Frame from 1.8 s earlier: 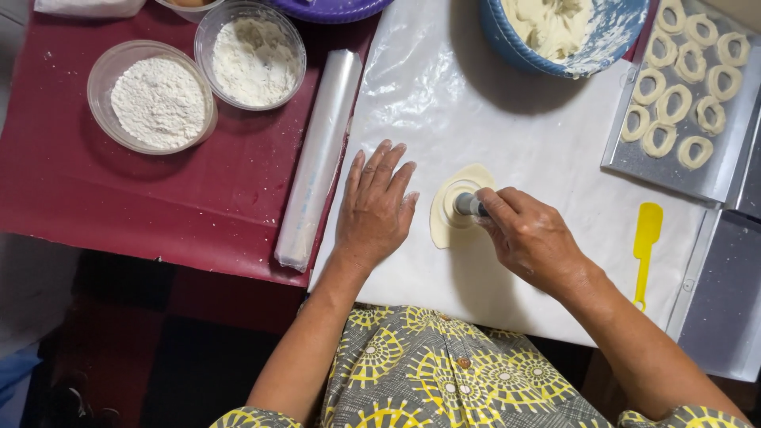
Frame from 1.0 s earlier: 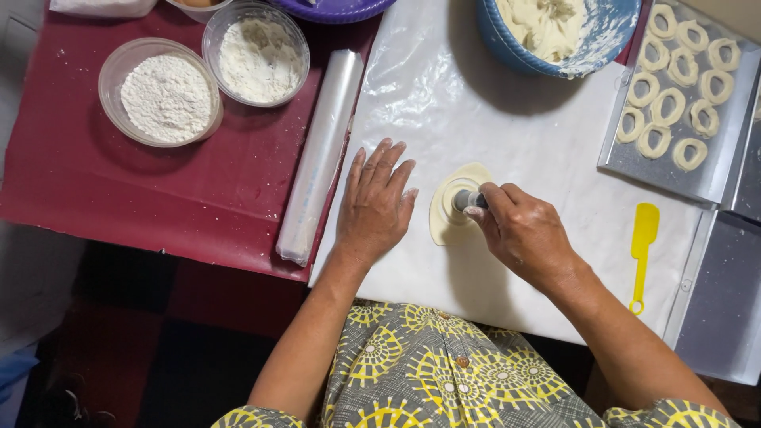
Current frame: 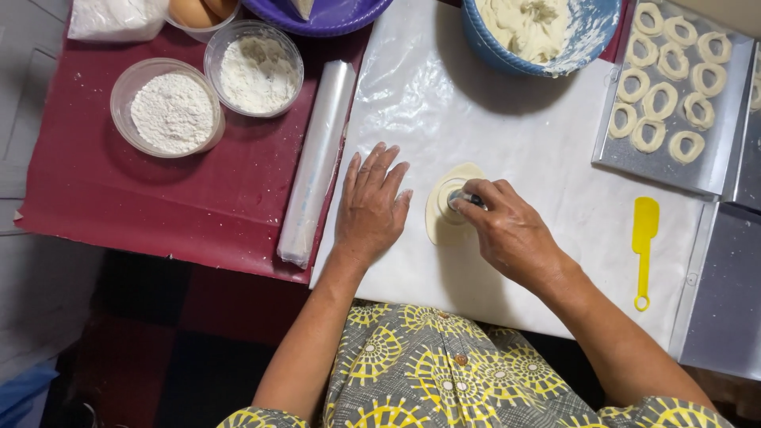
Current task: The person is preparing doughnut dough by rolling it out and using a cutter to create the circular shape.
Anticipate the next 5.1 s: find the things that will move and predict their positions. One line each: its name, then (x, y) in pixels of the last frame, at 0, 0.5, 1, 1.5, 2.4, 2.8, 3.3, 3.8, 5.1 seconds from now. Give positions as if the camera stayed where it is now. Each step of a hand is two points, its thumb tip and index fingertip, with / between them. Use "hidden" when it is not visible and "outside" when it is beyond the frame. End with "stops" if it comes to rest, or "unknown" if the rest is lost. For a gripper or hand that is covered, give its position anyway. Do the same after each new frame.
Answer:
small grey cylindrical cutter: (464, 200) (562, 194) (583, 201) (602, 208) stops
piece of dough: (439, 228) (439, 228) (439, 228) (439, 228) (437, 213) (444, 230) (444, 229) (448, 244) (430, 249)
left hand: (408, 196)/(405, 168) (409, 195)/(407, 168) (412, 195)/(412, 168) (411, 193)/(408, 166) (408, 193)/(407, 167) (441, 181)/(446, 163) (461, 184)/(465, 175) (439, 262)/(444, 247) (445, 280)/(455, 246)
right hand: (481, 217)/(456, 203) (573, 210)/(568, 183) (555, 206)/(558, 189) (471, 205)/(469, 200) (436, 243)/(429, 236) (483, 187)/(483, 168) (485, 191)/(490, 184) (462, 281)/(467, 265) (473, 276)/(460, 265)

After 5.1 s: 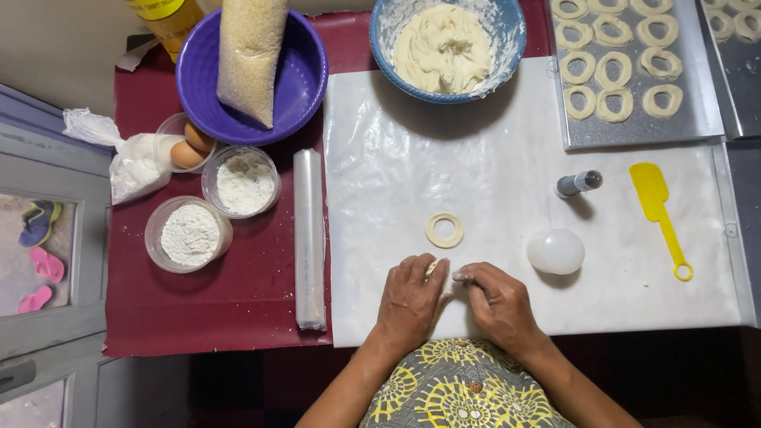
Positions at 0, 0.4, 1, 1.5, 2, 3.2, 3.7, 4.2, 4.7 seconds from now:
left hand: (450, 293)/(442, 259) (416, 266)/(415, 256) (422, 263)/(415, 225) (426, 218)/(429, 198) (431, 213)/(434, 200) (436, 214)/(435, 203) (437, 213)/(433, 207) (434, 220)/(434, 212) (445, 226)/(447, 219)
right hand: (475, 282)/(459, 276) (483, 266)/(467, 259) (485, 245)/(475, 233) (460, 219)/(454, 201) (451, 218)/(450, 204) (453, 220)/(452, 204) (453, 219)/(456, 214) (458, 228)/(457, 220) (466, 236)/(461, 229)

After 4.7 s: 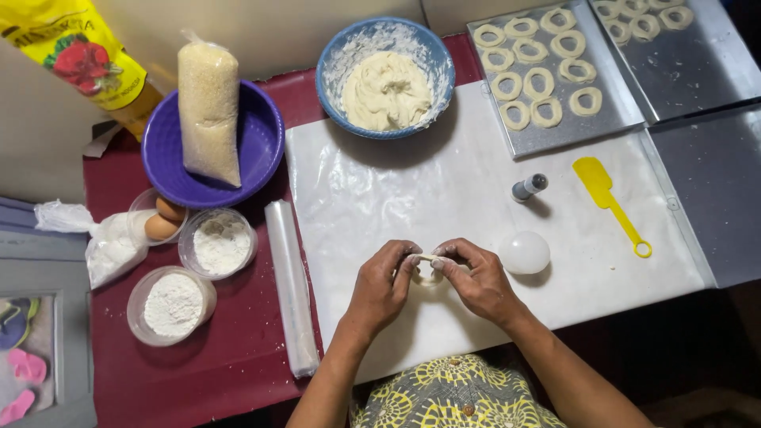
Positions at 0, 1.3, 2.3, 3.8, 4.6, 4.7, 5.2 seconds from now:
dough ring: (427, 266) (722, 34) (673, 33) (667, 35) (658, 20) stops
piece of dough: hidden hidden hidden hidden (463, 245) (463, 245) (401, 265)
left hand: (415, 254)/(416, 247) (711, 25)/(706, 22) (669, 20)/(675, 11) (662, 56)/(653, 46) (648, 40)/(652, 25) (598, 67)/(604, 52) (398, 242)/(394, 230)
right hand: (438, 259)/(434, 254) (729, 29)/(725, 29) (669, 32)/(669, 31) (668, 52)/(671, 40) outside (735, 78)/(738, 66) (416, 275)/(404, 247)

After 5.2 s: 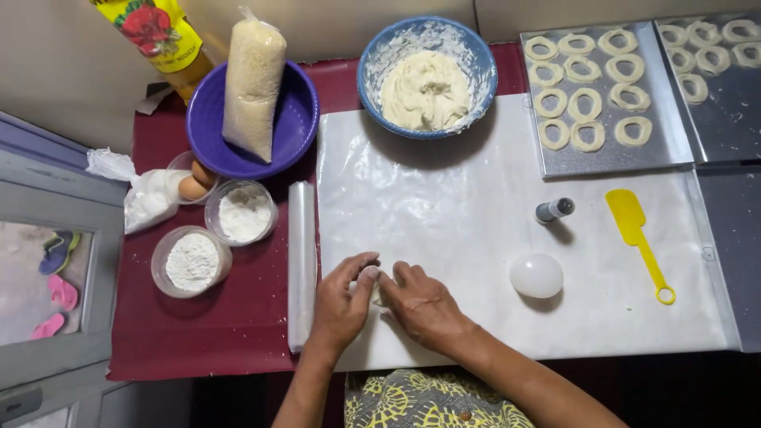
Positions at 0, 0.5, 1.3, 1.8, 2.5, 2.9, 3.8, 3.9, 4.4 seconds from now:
piece of dough: (376, 292) (383, 260) (422, 83) hidden hidden (412, 95) (403, 211) (402, 224) (397, 289)
small pinch of dough: hidden hidden hidden hidden (459, 44) (452, 106) hidden hidden hidden
left hand: (374, 273)/(375, 258) (370, 244)/(388, 236) (409, 78)/(417, 56) (422, 82)/(426, 74) (419, 91)/(423, 68) (410, 65)/(424, 84) (370, 240)/(404, 215) (353, 240)/(390, 214) (378, 262)/(406, 244)
right hand: (389, 305)/(384, 275) (389, 264)/(390, 247) (432, 82)/(442, 66) (438, 81)/(441, 74) (452, 51)/(450, 47) (462, 108)/(458, 94) (367, 272)/(385, 218) (352, 310)/(373, 248) (435, 287)/(444, 229)

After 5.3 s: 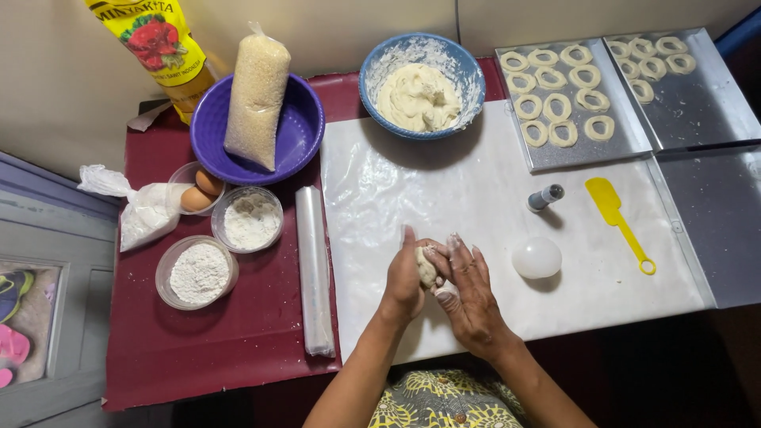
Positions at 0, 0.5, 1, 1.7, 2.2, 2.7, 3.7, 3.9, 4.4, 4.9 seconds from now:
piece of dough: (426, 269) hidden hidden (433, 258) (429, 261) (436, 271) (442, 277) (434, 268) (427, 260) (446, 268)
left hand: (410, 230)/(439, 261) (451, 248)/(473, 229) (449, 248)/(470, 225) (408, 227)/(433, 204) (397, 226)/(428, 201) (404, 232)/(428, 207) (418, 237)/(447, 217) (411, 235)/(441, 228) (407, 228)/(423, 231) (473, 265)/(473, 252)
right hand: (443, 288)/(440, 247) (457, 262)/(456, 218) (457, 227)/(451, 189) (440, 268)/(434, 218) (483, 250)/(478, 223) (479, 240)/(477, 219) (468, 256)/(462, 239) (470, 259)/(468, 228) (475, 279)/(463, 257) (502, 311)/(474, 308)

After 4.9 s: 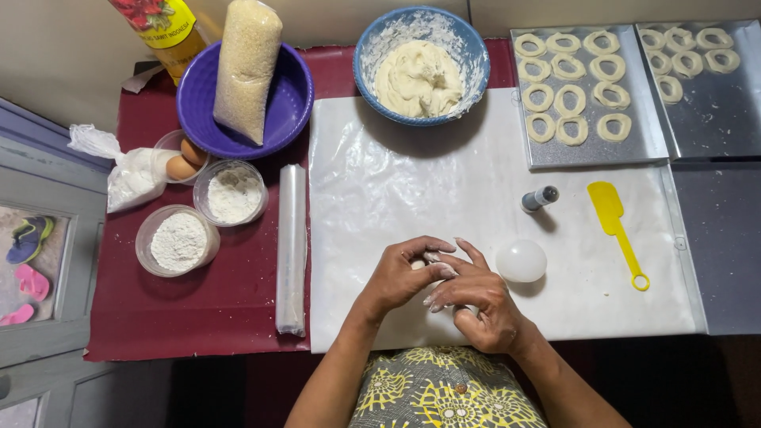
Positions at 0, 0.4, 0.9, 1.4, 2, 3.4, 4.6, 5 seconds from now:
piece of dough: (419, 264) (415, 264) (411, 265) (409, 261) (406, 255) hidden (414, 254) (421, 261)
left hand: (446, 264)/(450, 250) (436, 249)/(450, 247) (402, 229)/(420, 243) (407, 239)/(436, 212) (375, 216)/(400, 194) (398, 227)/(413, 198) (406, 244)/(411, 253) (404, 245)/(414, 259)
right hand: (469, 316)/(439, 310) (471, 308)/(438, 298) (469, 283)/(450, 268) (409, 221)/(419, 181) (403, 266)/(416, 218) (418, 250)/(422, 203) (419, 265)/(420, 251) (423, 268)/(420, 257)

